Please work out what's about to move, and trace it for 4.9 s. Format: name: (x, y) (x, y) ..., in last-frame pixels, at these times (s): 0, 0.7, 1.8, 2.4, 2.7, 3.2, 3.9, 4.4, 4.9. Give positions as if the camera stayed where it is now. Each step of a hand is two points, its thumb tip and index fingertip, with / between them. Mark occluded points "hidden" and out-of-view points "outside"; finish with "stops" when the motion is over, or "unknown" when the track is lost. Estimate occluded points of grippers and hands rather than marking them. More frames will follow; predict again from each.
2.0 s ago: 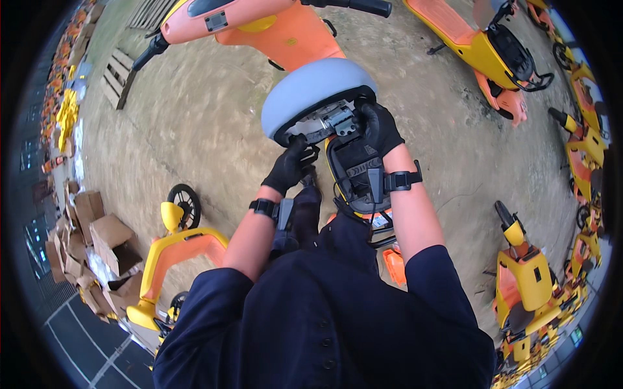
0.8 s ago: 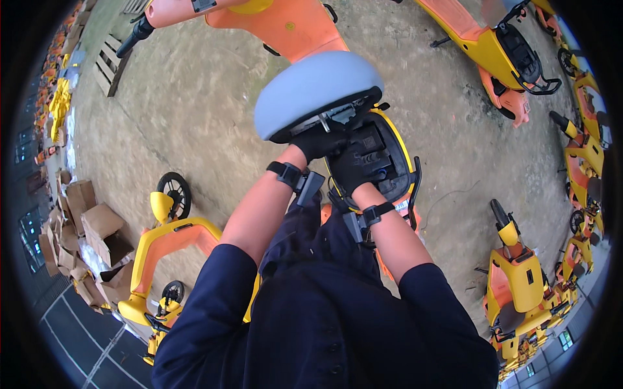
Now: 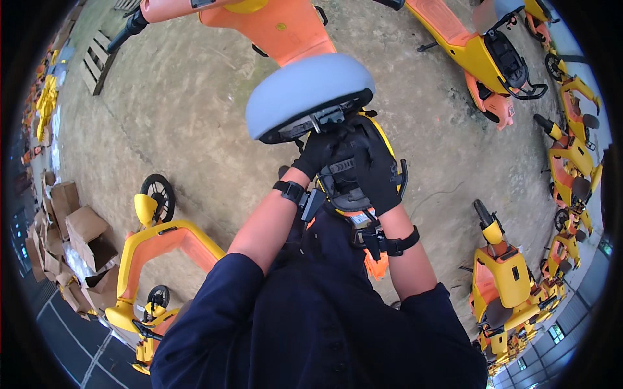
black tie strap: (336, 134) (329, 133) (320, 137) (332, 132) (324, 135) (324, 132) (314, 135) (318, 135) (313, 141)
left hand: (344, 138)/(347, 131) (328, 141)/(333, 131) (318, 139)/(314, 146) (314, 145)/(317, 136) (314, 136)/(315, 136) (307, 136)/(314, 137) (311, 129)/(320, 132) (310, 142)/(314, 139) (298, 157)/(306, 149)
right hand: (359, 147)/(357, 135) (327, 132)/(326, 111) (325, 142)/(313, 124) (376, 106)/(366, 101) (359, 139)/(351, 135) (362, 103)/(352, 102) (324, 134)/(320, 134) (351, 129)/(341, 128) (368, 99)/(356, 94)

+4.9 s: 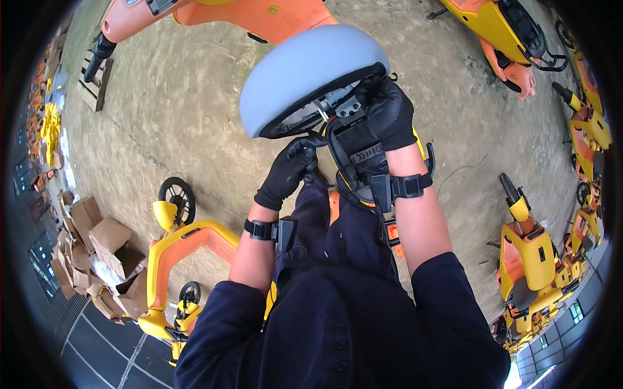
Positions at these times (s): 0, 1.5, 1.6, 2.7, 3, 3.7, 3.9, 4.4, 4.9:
black tie strap: (326, 134) (346, 119) (347, 121) (326, 130) (324, 130) (329, 135) (325, 137) (326, 139) (328, 144)
left hand: (312, 154)/(320, 143) (332, 116)/(337, 105) (333, 118)/(339, 109) (317, 126)/(320, 138) (320, 128)/(325, 133) (326, 139)/(327, 142) (321, 145)/(327, 145) stops
right hand: (383, 79)/(369, 76) (363, 124)/(369, 113) (365, 124)/(369, 113) (335, 132)/(330, 114) (336, 122)/(327, 120) (353, 124)/(345, 118) (354, 122)/(345, 117) (332, 131)/(325, 126) (332, 133)/(322, 141)

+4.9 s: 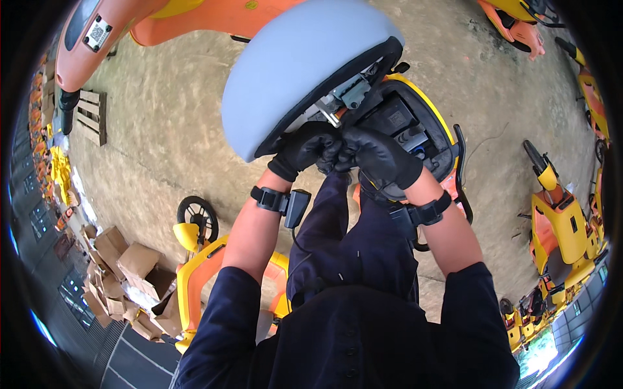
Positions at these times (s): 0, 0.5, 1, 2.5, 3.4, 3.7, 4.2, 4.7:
black tie strap: (341, 146) (341, 143) (347, 132) (326, 147) (348, 126) (358, 122) (375, 129) (353, 131)
left hand: (331, 144)/(335, 142) (337, 145)/(338, 146) (319, 132)/(325, 140) (334, 160)/(345, 152) (367, 133)/(372, 124) (367, 126)/(368, 125) (344, 124)/(340, 106) (342, 124)/(355, 124)
right hand: (343, 134)/(332, 145) (353, 142)/(343, 133) (378, 123)/(373, 133) (392, 130)/(386, 120) (364, 167)/(359, 150) (379, 130)/(369, 122) (443, 133)/(438, 132) (371, 107)/(373, 92)

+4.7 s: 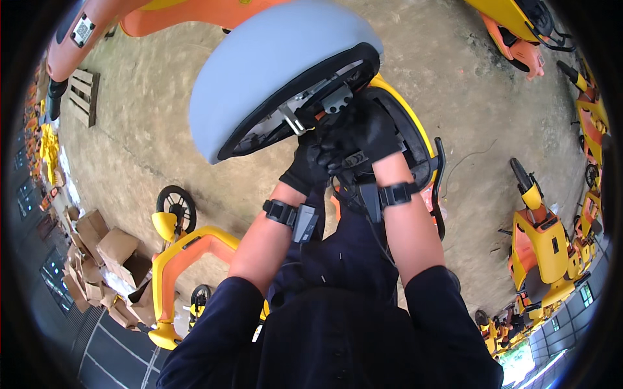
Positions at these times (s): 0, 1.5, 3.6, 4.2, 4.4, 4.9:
black tie strap: (331, 136) (339, 115) (363, 88) (340, 109) (343, 111) (340, 121)
left hand: (321, 127)/(335, 128) (341, 144)/(331, 120) (323, 136)/(318, 129) (331, 150)/(335, 139) (321, 148)/(326, 138) (313, 148)/(320, 137)
right hand: (352, 114)/(356, 98) (351, 112)/(346, 98) (407, 71)/(403, 65) (388, 80)/(375, 80) (386, 83)/(374, 84) (406, 87)/(392, 86)

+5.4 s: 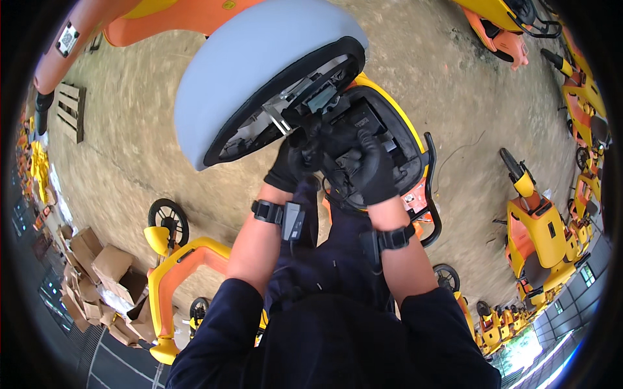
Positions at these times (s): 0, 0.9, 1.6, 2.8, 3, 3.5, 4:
scooter seat with grey and silver cover: (268, 79) (268, 79) (268, 79) (268, 79) (268, 79) (268, 79) (289, 75)
black tie strap: (326, 134) (316, 134) (320, 142) (320, 134) (337, 107) (310, 125) hidden
left hand: (313, 130)/(325, 128) (322, 145)/(323, 138) (323, 147)/(331, 127) (303, 133)/(317, 129) (292, 161)/(292, 147) (268, 163)/(281, 143) (259, 105)/(219, 56)
right hand: (355, 137)/(346, 135) (325, 128)/(317, 130) (337, 147)/(335, 123) (357, 100)/(353, 97) (421, 60)/(415, 65) (405, 108)/(401, 91) (387, 152)/(385, 141)

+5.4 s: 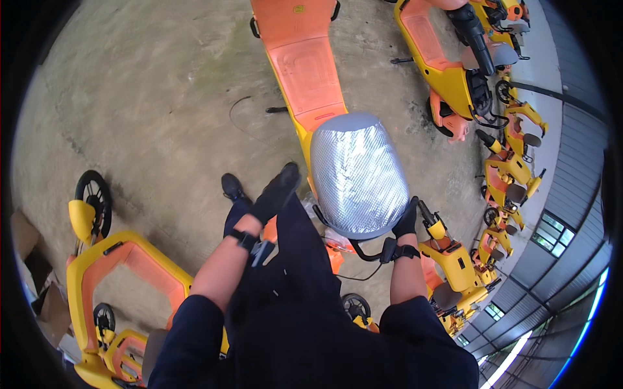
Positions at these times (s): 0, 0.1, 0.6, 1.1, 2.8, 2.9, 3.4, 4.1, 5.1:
scooter seat with grey and silver cover: (358, 177) (360, 178) (353, 184) (348, 185) (350, 99) (348, 98) (364, 82) hidden hidden
left hand: (298, 183)/(294, 175) (318, 150)/(306, 143) (302, 140)/(300, 141) (310, 123)/(311, 110) (183, 142)/(213, 141) (152, 139)/(186, 132) (131, 209)/(148, 191) (196, 359)/(193, 355) outside
right hand: (415, 197)/(396, 194) (416, 199)/(397, 193) (412, 203)/(394, 199) (408, 209)/(395, 204) (406, 84)/(418, 86) (387, 102)/(416, 93) (306, 105)/(305, 85) (250, 377)/(257, 367) outside

